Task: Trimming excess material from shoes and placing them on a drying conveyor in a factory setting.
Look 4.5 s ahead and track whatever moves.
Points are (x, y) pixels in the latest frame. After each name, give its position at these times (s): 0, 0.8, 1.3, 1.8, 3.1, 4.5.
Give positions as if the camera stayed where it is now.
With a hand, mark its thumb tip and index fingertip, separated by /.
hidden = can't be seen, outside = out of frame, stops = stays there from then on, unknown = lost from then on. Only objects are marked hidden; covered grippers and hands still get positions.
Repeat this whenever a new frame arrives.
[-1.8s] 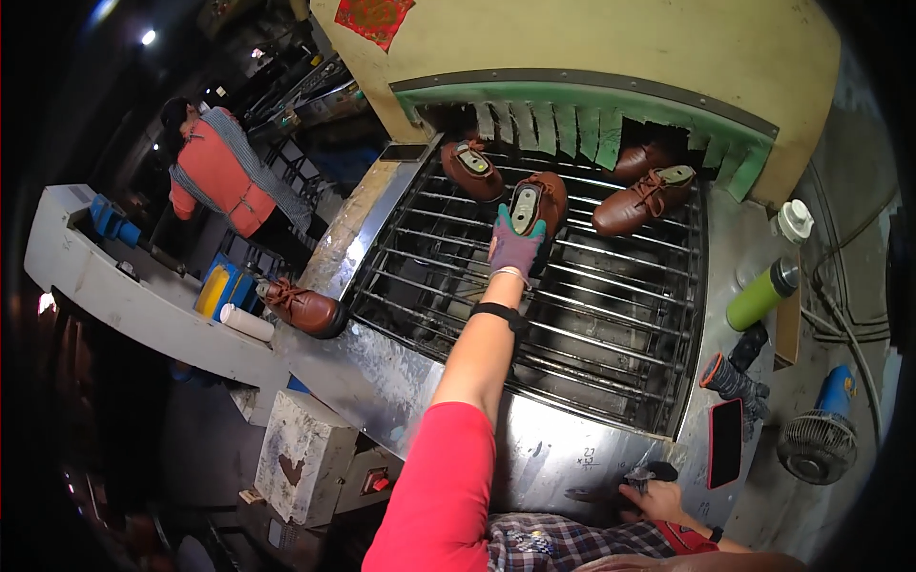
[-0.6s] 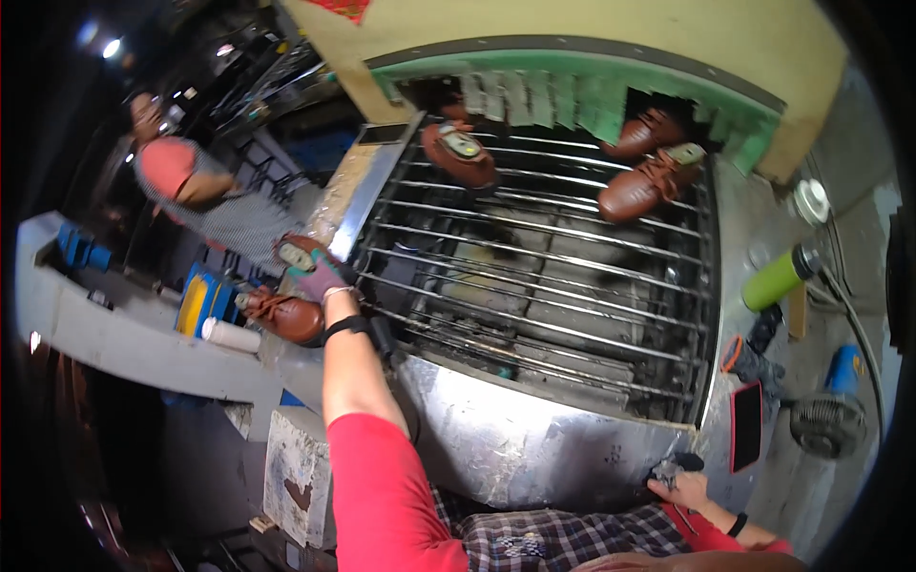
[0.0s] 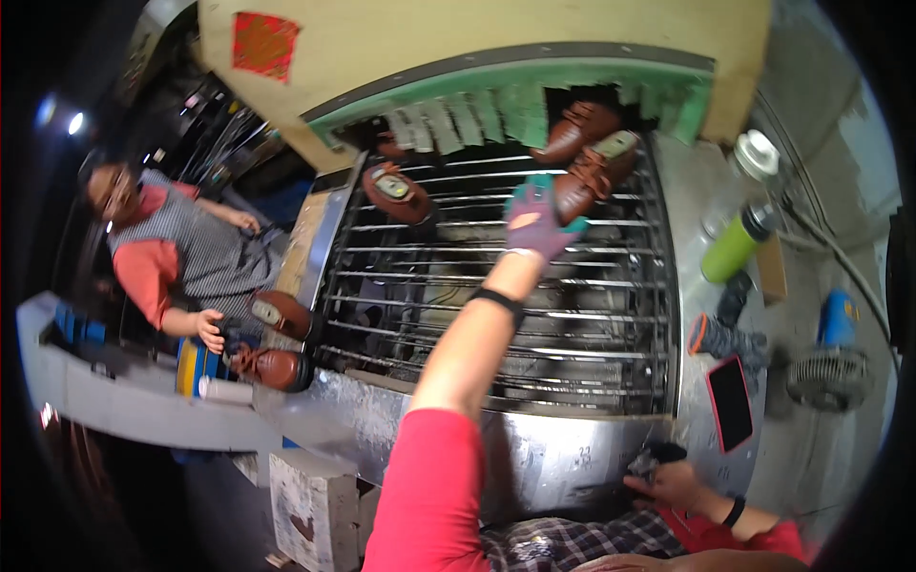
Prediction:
brown leather shoe on a last: (594, 174) (582, 211) (465, 468) outside outside outside
black-handled metal scissors: (637, 483) (637, 473) (629, 466) (516, 568) outside (537, 535)
left hand: (584, 225)/(542, 178) (586, 263)/(549, 233) (444, 493)/(465, 471) outside/(466, 559) outside/(483, 571) outside
right hand: (634, 507)/(622, 485) (648, 485)/(648, 461) (646, 478)/(639, 455) (561, 562)/(522, 558) outside/(521, 569) (519, 525)/(514, 523)

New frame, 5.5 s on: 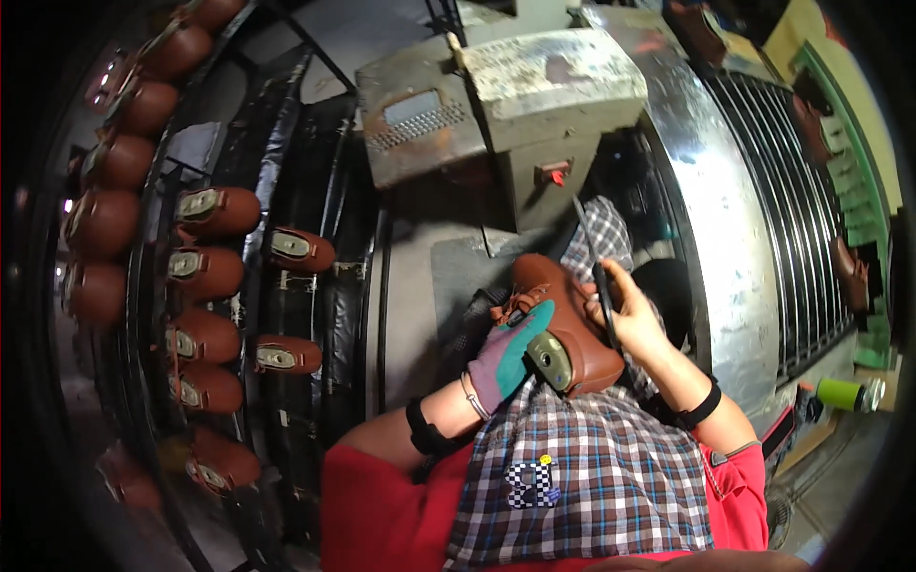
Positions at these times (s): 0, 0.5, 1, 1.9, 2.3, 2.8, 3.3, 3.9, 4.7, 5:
brown leather shoe on a last: (567, 326) (382, 252) (336, 207) hidden hidden hidden hidden (316, 212) stops
brown leather shoe on a last: (852, 275) (852, 275) (852, 275) (852, 275) (852, 275) (852, 287) (842, 274) (781, 272) (612, 314) (613, 312)
black-handled metal scissors: (598, 275) (627, 296) (643, 313) (738, 347) (737, 380) (709, 416) (715, 422) (750, 384) (644, 356) (639, 354)
left hand: (544, 318)/(555, 307) (367, 241)/(357, 238) (309, 198)/(306, 203) (620, 187)/(625, 150) (793, 260)/(807, 223) (826, 288)/(843, 252) (816, 288)/(815, 256) (724, 249)/(721, 265) (578, 295)/(609, 315) (588, 305)/(612, 312)
right hand: (586, 304)/(600, 259) (613, 311)/(627, 274) (630, 350)/(646, 317) (725, 376)/(749, 354) (725, 407)/(749, 389) (686, 433)/(724, 410) (703, 427)/(731, 407) (738, 405)/(761, 382) (672, 386)/(667, 355) (667, 381)/(656, 348)

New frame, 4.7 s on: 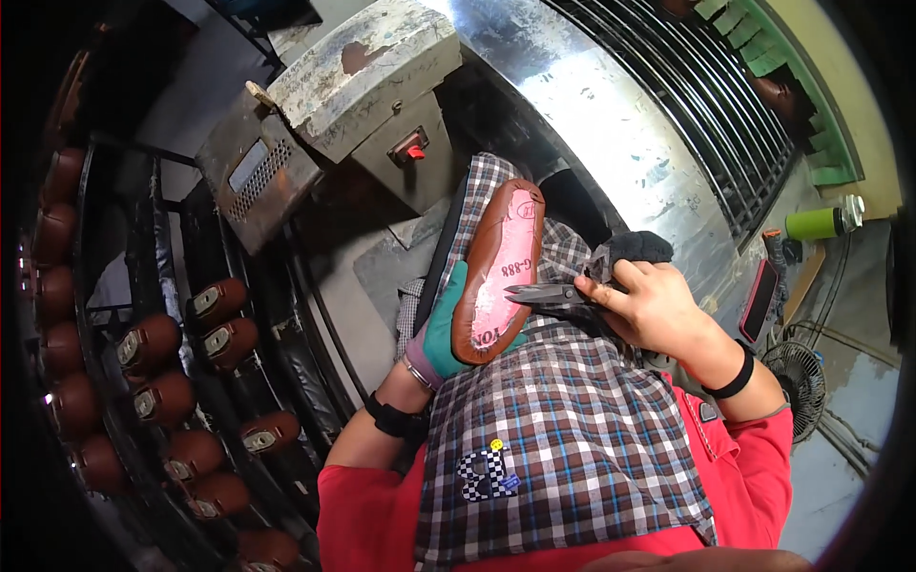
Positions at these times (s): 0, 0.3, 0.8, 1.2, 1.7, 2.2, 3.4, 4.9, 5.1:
brown leather shoe on a last: (498, 272) (493, 270) (480, 268) (481, 267) (514, 238) (484, 295) (262, 387) (258, 405) (258, 405)
black-handled metal scissors: (561, 295) (557, 294) (542, 308) (539, 307) (593, 271) (559, 272) (500, 272) (701, 264) (711, 264)
left hand: (465, 264)/(511, 266) (475, 271)/(512, 262) (458, 267)/(504, 255) (453, 261)/(501, 257) (478, 309)/(486, 278) (453, 269)/(486, 258) (263, 399)/(256, 385) (656, 135)/(653, 106) (668, 154)/(667, 125)
right hand: (610, 311)/(585, 284) (604, 307)/(571, 280) (593, 325)/(562, 295) (579, 328)/(552, 296) (596, 237)/(570, 241) (530, 270)/(525, 243) (512, 313)/(508, 262) (705, 297)/(721, 265) (712, 296)/(726, 266)

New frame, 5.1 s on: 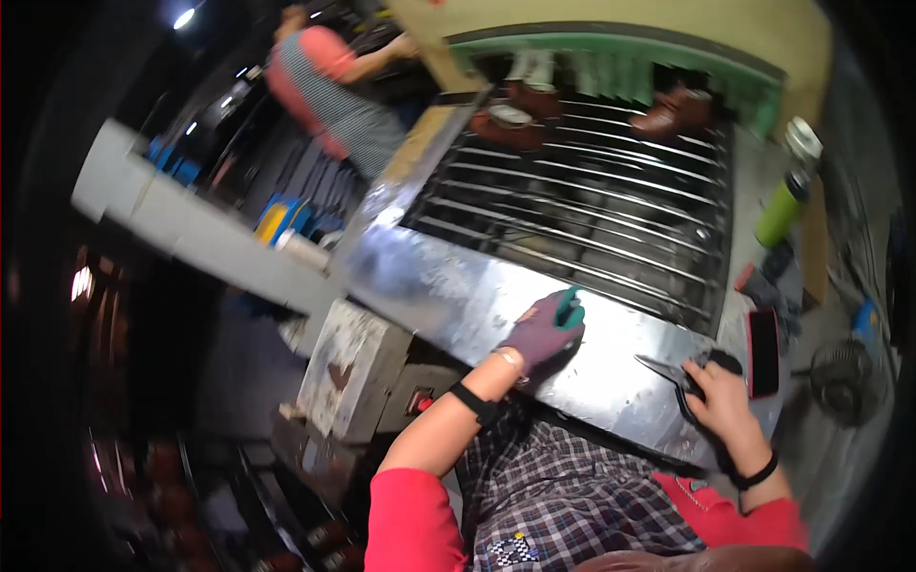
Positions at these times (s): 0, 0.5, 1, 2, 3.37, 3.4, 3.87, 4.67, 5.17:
brown leather shoe on a last: (673, 114) (673, 114) (681, 115) (543, 342) (489, 475) (488, 478) (473, 493) (488, 484) (496, 479)
black-handled metal scissors: (676, 376) (673, 383) (670, 405) (691, 361) (539, 485) (540, 486) (534, 483) (537, 495) (536, 480)
left hand: (580, 322)/(573, 288) (630, 208)/(603, 172) (676, 148)/(648, 106) (523, 375)/(546, 362) (462, 478)/(497, 467) (461, 479)/(495, 469) (460, 504)/(489, 480) (467, 484)/(497, 469) (475, 478)/(507, 469)
right hand: (692, 401)/(691, 367) (689, 408)/(689, 379) (685, 429)/(684, 395) (706, 384)/(706, 350) (576, 488)/(547, 475) (577, 489)/(547, 477) (577, 479)/(541, 473) (579, 492)/(541, 486) (561, 496)/(537, 476)

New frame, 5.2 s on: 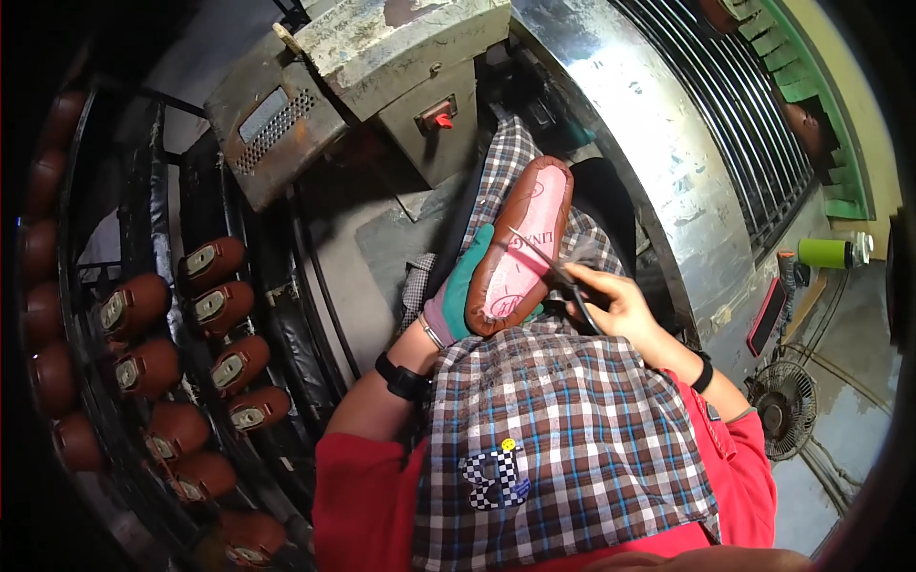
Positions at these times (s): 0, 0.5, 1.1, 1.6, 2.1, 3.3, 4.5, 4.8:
brown leather shoe on a last: (520, 246) (516, 246) (513, 238) (566, 275) (502, 275) (280, 469) hidden hidden
black-handled metal scissors: (558, 275) (552, 279) (548, 272) (620, 256) (556, 240) (483, 254) (708, 242) (703, 247)
left hand: (482, 234)/(531, 242) (477, 233)/(526, 234) (484, 227)/(520, 243) (505, 266)/(519, 206) (506, 292)/(497, 248) (267, 469)/(259, 464) (549, 65)/(554, 32) (704, 112)/(709, 73)
right hand: (576, 310)/(564, 270) (582, 307)/(566, 266) (560, 295)/(550, 253) (601, 226)/(551, 239) (539, 254)/(539, 223) (486, 278)/(476, 249) (707, 279)/(724, 254) (696, 293)/(719, 268)

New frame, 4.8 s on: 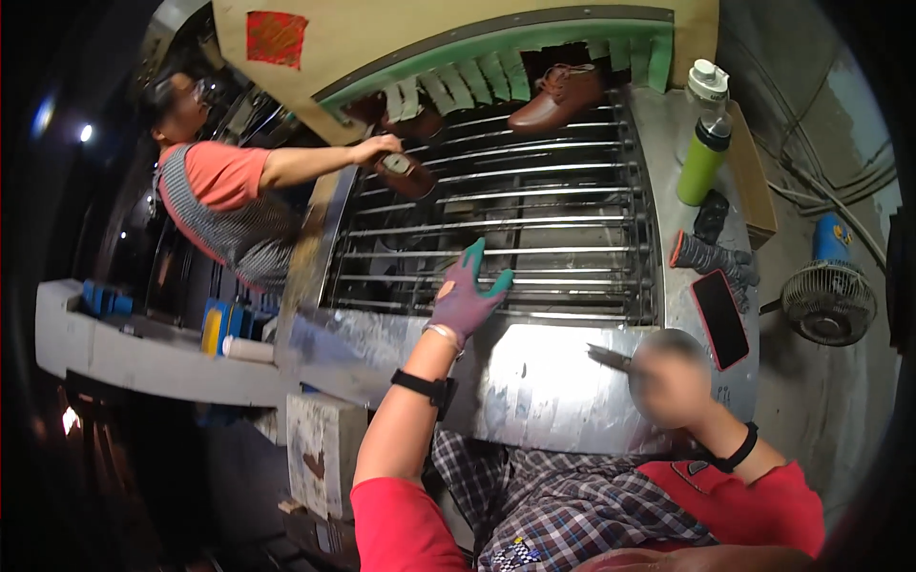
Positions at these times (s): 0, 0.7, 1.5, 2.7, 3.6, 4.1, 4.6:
brown leather shoe on a last: (558, 100) (567, 96) (474, 299) (483, 530) (486, 526) stops
black-handled metal scissors: (618, 360) (648, 429) (636, 355) (535, 505) (544, 501) (539, 504) (538, 521)
left hand: (509, 282)/(478, 240) (563, 144)/(533, 101) (491, 335)/(495, 319) (511, 537)/(520, 517) (521, 538)/(520, 512) (526, 537)/(524, 511) (530, 546)/(524, 512)
right hand: (648, 391)/(644, 356) (651, 448)/(645, 417) (655, 375)/(652, 341) (575, 494)/(535, 498) (578, 497)/(544, 496) (573, 500)/(537, 499) (576, 503)/(542, 511)

